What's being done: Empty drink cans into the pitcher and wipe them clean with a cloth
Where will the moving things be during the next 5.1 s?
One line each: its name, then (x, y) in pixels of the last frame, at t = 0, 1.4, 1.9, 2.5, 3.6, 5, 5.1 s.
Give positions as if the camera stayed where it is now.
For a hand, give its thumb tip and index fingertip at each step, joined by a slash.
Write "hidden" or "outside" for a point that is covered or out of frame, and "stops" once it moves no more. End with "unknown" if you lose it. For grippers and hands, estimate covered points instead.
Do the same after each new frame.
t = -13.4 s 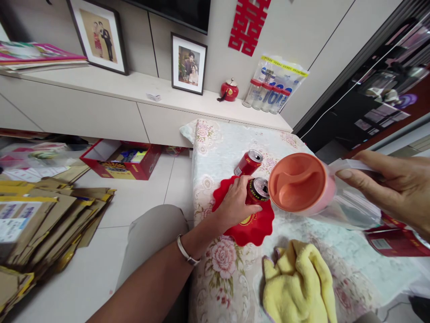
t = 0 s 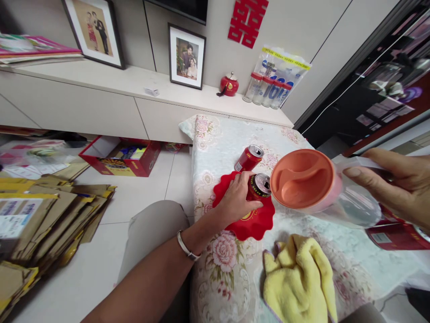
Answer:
clear plastic pitcher with orange lid: hidden (326, 189) (326, 189) (325, 189) (323, 191) (316, 198) (322, 195)

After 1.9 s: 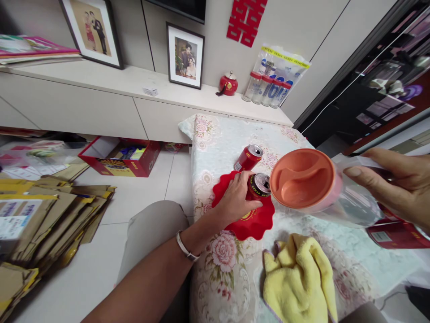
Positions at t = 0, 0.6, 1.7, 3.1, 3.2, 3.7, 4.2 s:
clear plastic pitcher with orange lid: (326, 188) (325, 189) (323, 190) (316, 197) (322, 194) (328, 186) (330, 190)
right hand: (350, 170)/(350, 176) (351, 172)/(352, 180) (353, 176)/(377, 191) (362, 184)/(363, 193) (374, 182)/(372, 197) (392, 188)/(378, 206) (389, 200)/(372, 204)

